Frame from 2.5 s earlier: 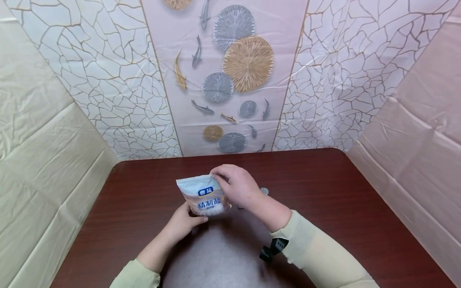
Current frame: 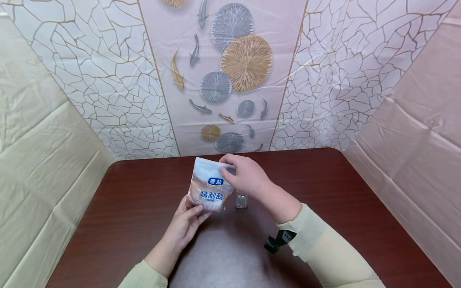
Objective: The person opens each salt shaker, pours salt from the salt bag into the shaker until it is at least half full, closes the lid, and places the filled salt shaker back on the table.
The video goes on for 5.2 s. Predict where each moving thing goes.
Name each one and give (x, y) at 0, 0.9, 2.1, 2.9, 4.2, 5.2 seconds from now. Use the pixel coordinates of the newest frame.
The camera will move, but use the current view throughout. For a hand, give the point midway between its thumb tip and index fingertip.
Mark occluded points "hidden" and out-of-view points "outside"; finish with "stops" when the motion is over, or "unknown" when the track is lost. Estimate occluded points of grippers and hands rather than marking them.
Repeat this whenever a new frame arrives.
left hand: (204, 199) (208, 204) (197, 199) (193, 196) (191, 193) (192, 190)
right hand: (224, 167) (219, 169) (227, 165) (232, 167) (235, 168) (239, 169)

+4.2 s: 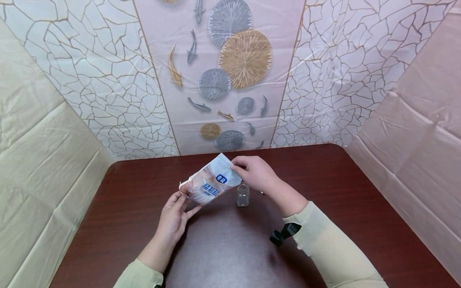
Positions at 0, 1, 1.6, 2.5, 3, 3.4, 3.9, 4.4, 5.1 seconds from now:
left hand: (191, 193) (192, 189) (194, 188) (194, 188) (194, 187) (195, 186) stops
right hand: (235, 167) (240, 168) (242, 168) (244, 169) (245, 168) stops

